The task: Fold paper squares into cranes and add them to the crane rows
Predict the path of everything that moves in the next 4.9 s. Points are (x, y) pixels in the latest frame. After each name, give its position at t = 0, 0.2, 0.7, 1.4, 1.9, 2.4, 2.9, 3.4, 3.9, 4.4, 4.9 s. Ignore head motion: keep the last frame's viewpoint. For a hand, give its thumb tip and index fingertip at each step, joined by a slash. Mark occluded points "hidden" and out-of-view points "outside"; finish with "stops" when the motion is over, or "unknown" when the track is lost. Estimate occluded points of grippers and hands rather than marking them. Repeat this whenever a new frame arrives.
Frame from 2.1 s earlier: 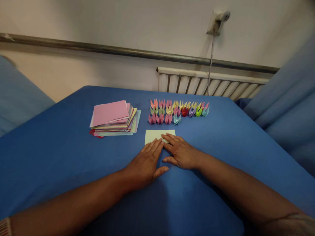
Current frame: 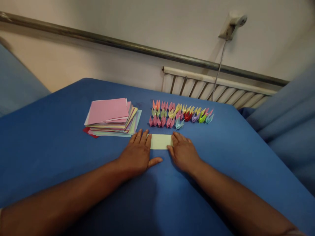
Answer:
pale green origami paper: (160, 142) (163, 141) (163, 142) (163, 142) (162, 142) (158, 154) (154, 158) (155, 152) (158, 149) (157, 146) (161, 149)
left hand: (163, 160)/(152, 136) (164, 155)/(165, 143) (156, 146)/(161, 140) (155, 146)/(162, 136) (155, 146)/(163, 134) (156, 149)/(161, 151) (142, 157)/(149, 155) (144, 158)/(148, 155) (147, 150)/(143, 144) (163, 182)/(165, 150) (158, 178)/(157, 147)
right hand: (168, 147)/(170, 136) (172, 140)/(174, 130) (167, 146)/(174, 137) (169, 144)/(168, 136) (167, 146)/(165, 145) (179, 134)/(169, 133) (164, 164)/(157, 158) (168, 165)/(165, 161) (172, 145)/(170, 131) (152, 181)/(151, 152) (167, 173)/(173, 149)

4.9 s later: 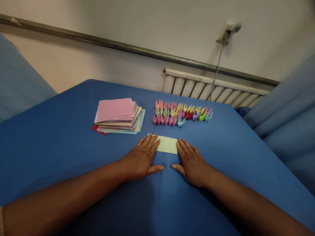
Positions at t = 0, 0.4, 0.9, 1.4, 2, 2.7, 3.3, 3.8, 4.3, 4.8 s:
pale green origami paper: (165, 144) (163, 143) (163, 143) (162, 143) (162, 139) (167, 130) (164, 131) (164, 132) (165, 136) (168, 139)
left hand: (163, 169)/(161, 142) (161, 174)/(164, 147) (153, 145)/(152, 144) (157, 146)/(157, 133) (162, 135)/(155, 119) (160, 130)/(159, 127) (158, 128)/(155, 129) (160, 131)/(159, 130) (164, 138)/(160, 137) (166, 140)/(165, 135)
right hand: (172, 165)/(175, 144) (164, 166)/(162, 150) (174, 144)/(177, 136) (169, 147)/(172, 140) (173, 137)/(175, 138) (178, 133)/(181, 126) (173, 134)/(171, 132) (172, 137)/(170, 134) (170, 139)/(168, 133) (168, 141)/(165, 136)

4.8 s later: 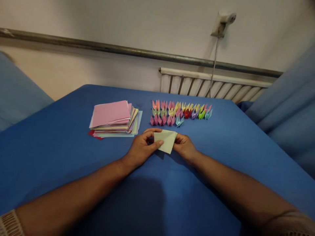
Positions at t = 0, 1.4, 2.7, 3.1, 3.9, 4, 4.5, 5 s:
left hand: (164, 142)/(163, 137) (161, 137)/(156, 132) (159, 153)/(167, 141) (160, 147)/(165, 144) (161, 143)/(163, 142) (161, 145)/(165, 146) (167, 152)/(170, 148) (161, 147)/(166, 143)
right hand: (165, 143)/(162, 138) (164, 144)/(167, 144) (169, 154)/(168, 142) (173, 150)/(173, 147) (174, 151)/(167, 147) (174, 152)/(168, 147) (173, 140)/(168, 134) (173, 149)/(168, 145)

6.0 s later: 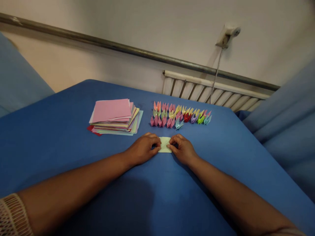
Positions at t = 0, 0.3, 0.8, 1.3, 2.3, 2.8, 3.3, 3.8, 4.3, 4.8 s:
left hand: (160, 148)/(160, 149) (159, 148)/(164, 146) (160, 149)/(163, 150) (160, 151)/(163, 151) (162, 157)/(164, 155) (161, 156)/(162, 150) (156, 146)/(155, 148) (158, 150)/(163, 149) (159, 154)/(164, 148) (159, 155)/(165, 147)
right hand: (169, 145)/(169, 145) (169, 144)/(169, 143) (170, 145)/(166, 139) (169, 157)/(165, 156) (165, 153)/(163, 150) (166, 150)/(164, 150) (167, 146)/(168, 148) (167, 148)/(164, 143) (167, 152)/(162, 148) (169, 152)/(164, 148)

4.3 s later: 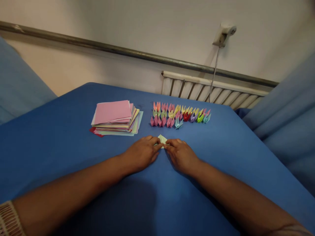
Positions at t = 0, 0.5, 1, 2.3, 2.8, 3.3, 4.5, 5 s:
pale green origami paper: (162, 141) (163, 141) (163, 142) (158, 146) (157, 141) (161, 140) (163, 147) (163, 137)
left hand: (159, 153)/(165, 147) (160, 154)/(165, 146) (161, 144)/(163, 141) (160, 150)/(164, 139) (162, 142)/(158, 143) (162, 141)/(160, 139) (164, 145)/(163, 142) (162, 140)/(159, 134)
right hand: (168, 151)/(163, 147) (169, 151)/(165, 148) (167, 148)/(165, 148) (164, 145)/(165, 144) (160, 142)/(163, 137) (164, 136)/(167, 140) (161, 142)/(166, 143) (161, 141)/(163, 137)

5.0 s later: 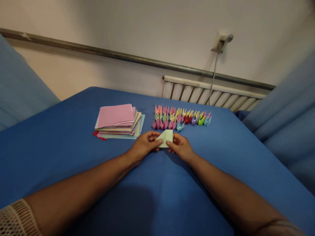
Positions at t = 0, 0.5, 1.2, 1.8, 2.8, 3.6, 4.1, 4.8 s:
pale green origami paper: (166, 139) (165, 140) (163, 145) (166, 143) (163, 135) stops
left hand: (165, 142)/(162, 137) (162, 138)/(163, 140) (165, 141)/(163, 149) (165, 147)/(167, 138) (163, 141)/(161, 131) stops
right hand: (165, 143)/(165, 139) (168, 139)/(170, 141) (166, 140)/(168, 146) (170, 134)/(171, 143) (168, 139)/(168, 140) (171, 136)/(169, 140) (172, 135)/(170, 139) (169, 138)/(169, 140)

